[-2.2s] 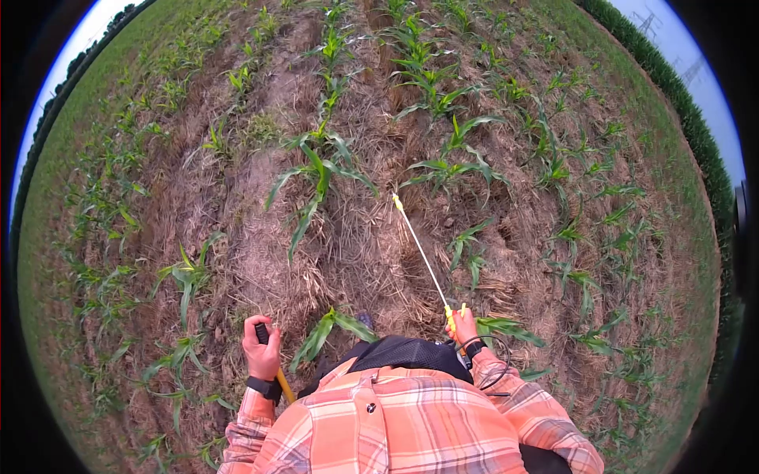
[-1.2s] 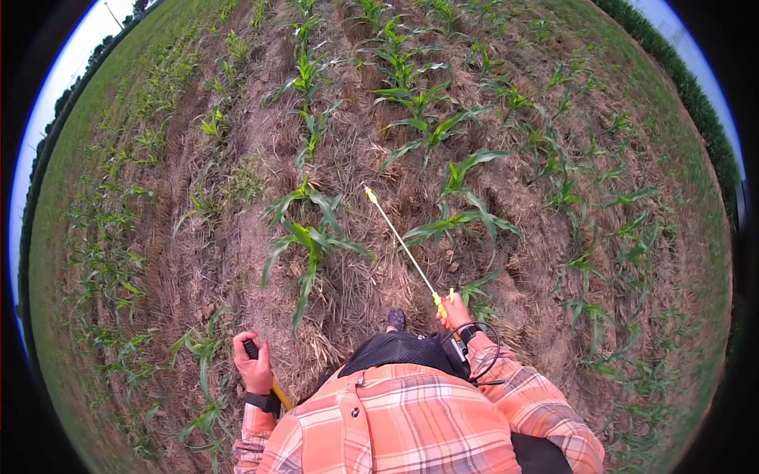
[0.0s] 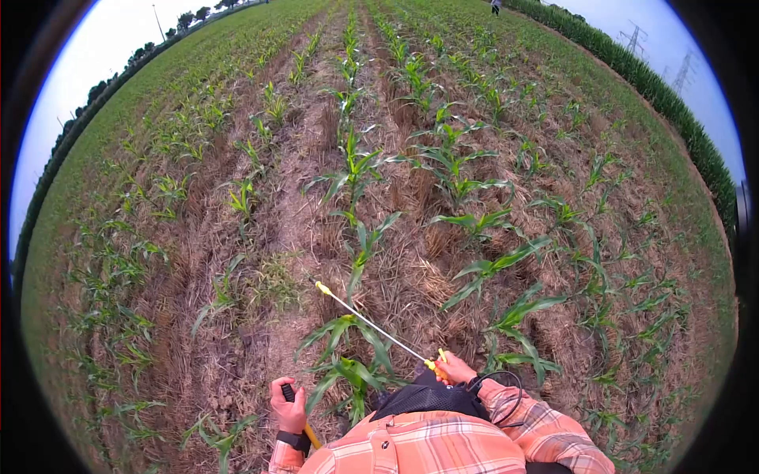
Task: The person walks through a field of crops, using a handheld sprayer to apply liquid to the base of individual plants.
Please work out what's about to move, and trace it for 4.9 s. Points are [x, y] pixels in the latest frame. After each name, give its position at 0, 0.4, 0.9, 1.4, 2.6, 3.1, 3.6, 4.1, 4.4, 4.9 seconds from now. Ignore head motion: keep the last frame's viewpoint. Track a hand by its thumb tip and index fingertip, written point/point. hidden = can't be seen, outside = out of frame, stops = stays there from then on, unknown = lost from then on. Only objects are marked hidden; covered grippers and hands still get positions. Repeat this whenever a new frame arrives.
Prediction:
spray wand with yellow nozzle and handle: [387, 335] [391, 299] [499, 249] [504, 230] [412, 159] [484, 154] [487, 145] [390, 121] [357, 119] [394, 98]
yellow pump lever with black grip: [291, 396] [294, 349] [334, 278] [360, 223] [316, 157] [360, 134] [362, 119] [329, 112] [323, 103] [341, 88]
left hand: [301, 390]/[292, 383] [304, 343]/[296, 337] [343, 274]/[337, 265] [368, 220]/[364, 214] [321, 156]/[318, 151] [365, 133]/[363, 129] [367, 120]/[365, 116] [334, 112]/[331, 109] [328, 103]/[324, 100] [342, 88]/[340, 85]
right hand: [436, 362]/[438, 363] [433, 321]/[436, 323] [512, 281]/[512, 286] [513, 257]/[513, 263] [434, 181]/[437, 184] [491, 173]/[491, 177] [493, 161]/[491, 165] [415, 132]/[417, 134] [390, 122]/[393, 126] [414, 105]/[416, 109]

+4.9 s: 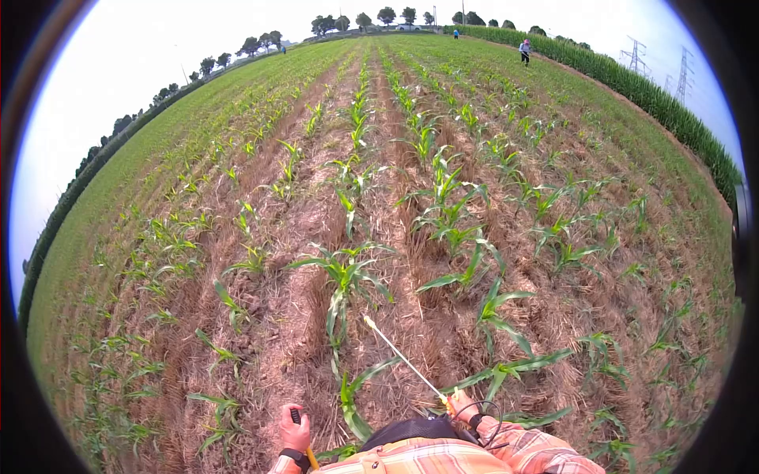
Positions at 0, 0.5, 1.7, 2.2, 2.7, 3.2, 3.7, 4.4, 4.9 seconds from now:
spray wand with yellow nozzle and handle: [413, 367] [517, 327] [348, 294] [411, 229] [477, 209] [408, 186] [353, 187] [432, 156] [448, 144]
yellow pump lever with black grip: [298, 419] [313, 374] [290, 292] [317, 236] [327, 214] [315, 186] [311, 177] [342, 136] [345, 125]
left hand: [301, 416]/[296, 411] [323, 369]/[316, 362] [297, 290]/[294, 284] [324, 237]/[321, 230] [333, 214]/[330, 208] [320, 187]/[318, 182] [316, 178]/[314, 174] [346, 137]/[345, 133] [348, 127]/[347, 124]
right hand: [448, 398]/[452, 399] [523, 363]/[523, 366] [390, 303]/[394, 308] [436, 248]/[438, 252] [481, 228]/[481, 234] [422, 199]/[425, 203] [383, 192]/[386, 195] [438, 165]/[439, 168] [447, 153]/[447, 157]

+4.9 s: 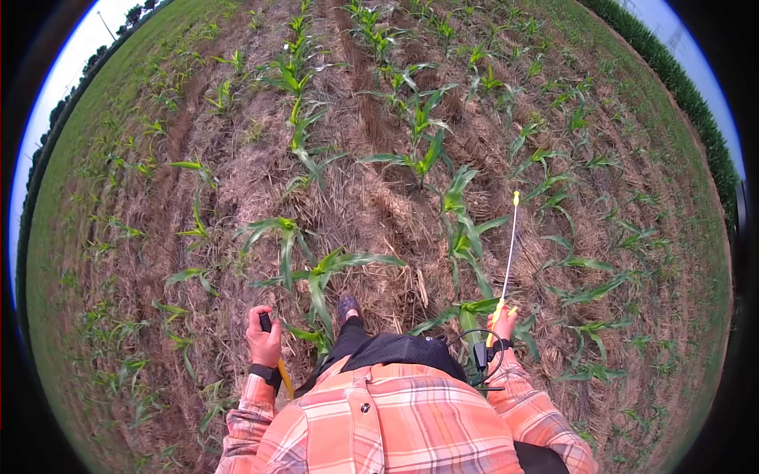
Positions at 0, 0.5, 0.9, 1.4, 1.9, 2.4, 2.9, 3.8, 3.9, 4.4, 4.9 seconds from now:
spray wand with yellow nozzle and handle: [509, 265] [358, 215] [302, 216] [389, 141] [465, 123] [387, 90] [301, 104] [407, 52] [411, 49] [357, 39] [303, 43]
yellow pump lever with black grip: [267, 325] [225, 262] [223, 222] [261, 147] [272, 114] [249, 102] [245, 94] [279, 42] [278, 43] [265, 37] [267, 30]
left hand: [276, 320]/[269, 311] [233, 258]/[227, 252] [231, 217]/[225, 211] [268, 145]/[264, 138] [279, 114]/[275, 108] [255, 101]/[253, 96] [251, 93]/[249, 88] [284, 43]/[282, 40] [282, 44]/[280, 41] [270, 37]/[268, 35] [271, 31]/[270, 28]
right hand: [506, 306]/[504, 310] [392, 250]/[396, 253] [352, 228]/[358, 230] [417, 165]/[420, 170] [468, 147]/[467, 152] [402, 112]/[404, 117] [338, 104]/[343, 107] [412, 62]/[412, 66] [413, 59]/[413, 64] [366, 44]/[368, 47] [329, 40]/[332, 43]

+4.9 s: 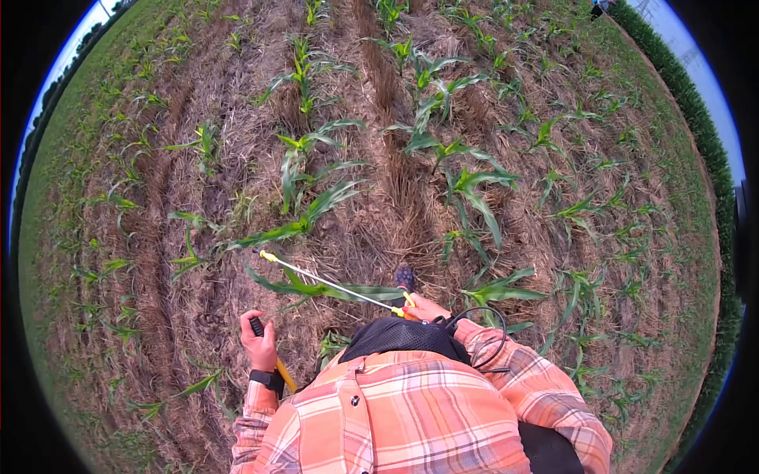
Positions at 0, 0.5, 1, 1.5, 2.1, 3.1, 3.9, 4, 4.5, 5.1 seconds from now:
spray wand with yellow nozzle and handle: [342, 288] [432, 171] [480, 129] [361, 102] [373, 61] [370, 37] [363, 11] [380, 7] outside outside
yellow pump lever with black grip: [259, 329] [285, 214] [272, 133] [248, 107] [276, 51] [271, 26] outside outside outside outside
left hand: [269, 323]/[261, 316] [297, 210]/[291, 200] [282, 131]/[277, 123] [257, 106]/[253, 100] [284, 52]/[281, 46] [277, 27]/[274, 23] outside outside outside outside
right hand: [403, 308]/[407, 306] [465, 209]/[465, 214] [487, 162]/[484, 167] [395, 127]/[398, 132] [401, 80]/[403, 85] [391, 45]/[393, 49] [382, 18]/[384, 20] [393, 13]/[394, 16] [410, 4]/[410, 8] outside

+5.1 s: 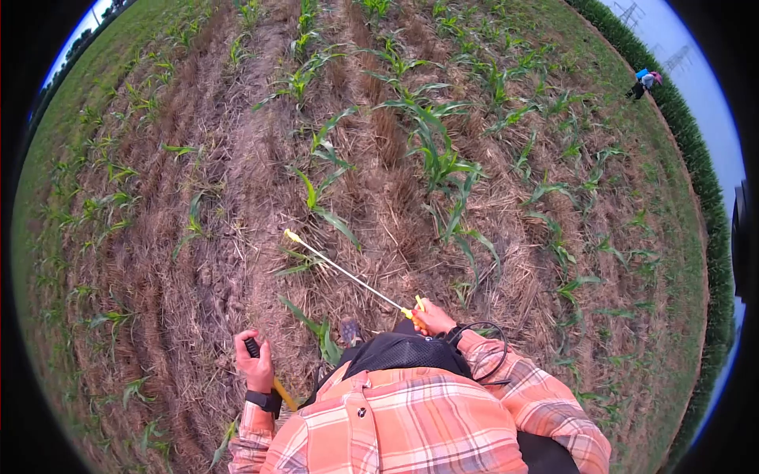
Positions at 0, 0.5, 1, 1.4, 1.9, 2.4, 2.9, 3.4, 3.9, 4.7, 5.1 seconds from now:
spray wand with yellow nozzle and handle: [358, 281] [400, 218] [501, 177] [458, 142] [343, 121] [359, 85] [447, 72] [417, 52] [335, 35] [389, 21] [407, 16]
yellow pump lever with black grip: [254, 351] [277, 265] [286, 185] [290, 144] [269, 128] [289, 76] [308, 49] [292, 35] [275, 29] outside outside
left hand: [264, 342]/[255, 336] [285, 261]/[280, 252] [294, 179]/[290, 170] [296, 142]/[293, 135] [275, 127]/[272, 122] [293, 76]/[292, 71] [313, 50]/[311, 46] [296, 36]/[295, 33] [279, 29]/[278, 26] [310, 0]/outside outside
right hand: [413, 309]/[416, 311] [440, 256]/[441, 260] [508, 209]/[505, 214] [467, 170]/[467, 175] [382, 138]/[385, 142] [389, 101]/[392, 105] [451, 86]/[450, 91] [421, 63]/[421, 68] [357, 40]/[358, 43] [396, 27]/[397, 30] [407, 21]/[407, 24]

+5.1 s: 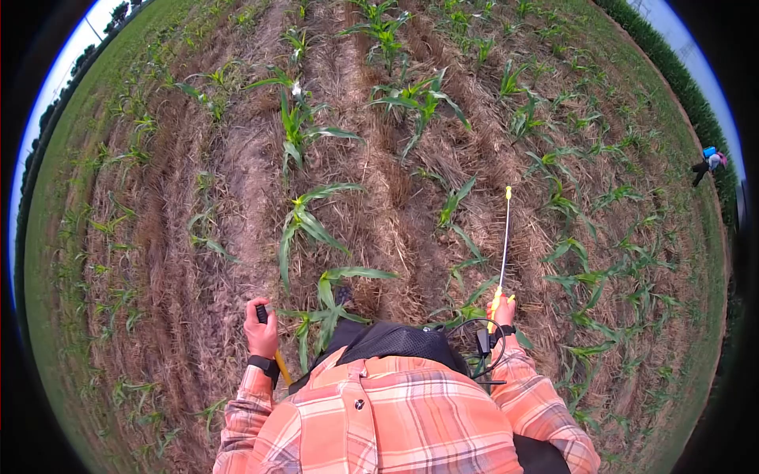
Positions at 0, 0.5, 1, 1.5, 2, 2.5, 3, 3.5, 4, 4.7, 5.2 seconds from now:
spray wand with yellow nozzle and handle: [504, 258] [372, 209] [322, 167] [433, 115] [460, 94] [332, 66] [303, 63] [381, 27] [422, 25] [316, 19] [326, 14]
yellow pump lever with black grip: [263, 316] [231, 250] [228, 205] [266, 121] [267, 94] [244, 75] [241, 64] [271, 33] [279, 22] [257, 17] [265, 9]
left hand: [270, 313]/[266, 305] [238, 247]/[234, 240] [237, 202]/[234, 195] [273, 121]/[271, 113] [273, 93]/[271, 88] [250, 73]/[248, 70] [247, 63]/[245, 59] [275, 33]/[274, 30] [283, 22]/[282, 19] [262, 17]/[261, 15] [269, 9]/[268, 7]
right hand: [503, 293]/[502, 297] [407, 245]/[410, 250] [367, 190]/[369, 195] [448, 142]/[448, 147] [463, 114]/[461, 121] [356, 75]/[359, 79] [334, 65]/[337, 68] [392, 37]/[393, 42] [421, 34]/[421, 39] [334, 20]/[337, 23] [342, 16]/[344, 19]

